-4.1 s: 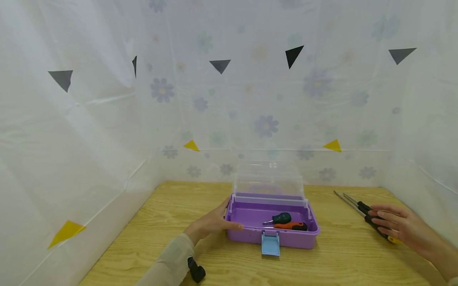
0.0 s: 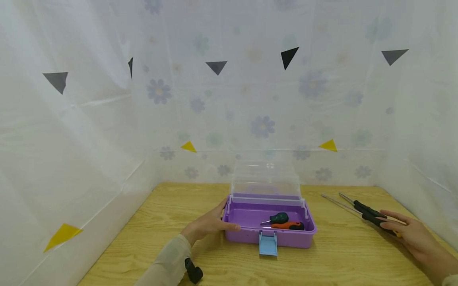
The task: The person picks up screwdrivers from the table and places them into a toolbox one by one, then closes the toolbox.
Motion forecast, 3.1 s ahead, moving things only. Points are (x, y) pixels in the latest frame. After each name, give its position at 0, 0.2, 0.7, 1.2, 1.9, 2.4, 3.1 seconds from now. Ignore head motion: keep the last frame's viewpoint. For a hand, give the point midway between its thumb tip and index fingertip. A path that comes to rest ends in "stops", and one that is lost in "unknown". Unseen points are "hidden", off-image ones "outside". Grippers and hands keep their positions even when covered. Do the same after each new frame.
long black screwdriver with yellow end: (365, 216) (367, 215) (366, 208) (362, 205) (349, 200) (342, 199) (326, 202)
right hand: (383, 215) (385, 216) (386, 211) (383, 208) (371, 203) (365, 201) (347, 200)

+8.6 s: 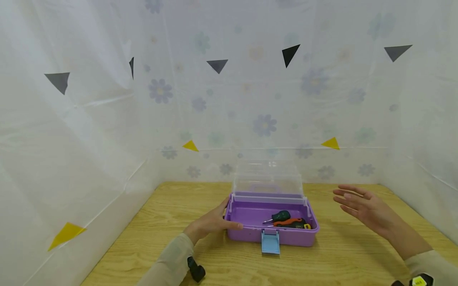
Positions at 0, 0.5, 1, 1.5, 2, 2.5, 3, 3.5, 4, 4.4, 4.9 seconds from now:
right hand: (346, 192) (355, 191) (364, 193) (370, 195) (375, 195) (372, 199) (368, 202) (368, 206) (371, 203) (375, 201) (376, 199)

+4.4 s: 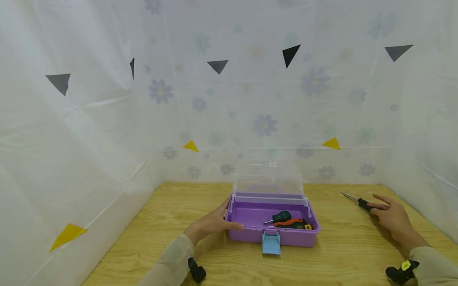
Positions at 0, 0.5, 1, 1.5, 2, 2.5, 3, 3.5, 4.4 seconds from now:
thin black screwdriver: (361, 204) (361, 202) (360, 200) (359, 196) (355, 191) (344, 186) (337, 186) (324, 185) (292, 186)
right hand: (376, 202) (377, 199) (381, 199) (382, 195) (378, 189) (368, 183) (359, 182) (345, 180) (309, 177)

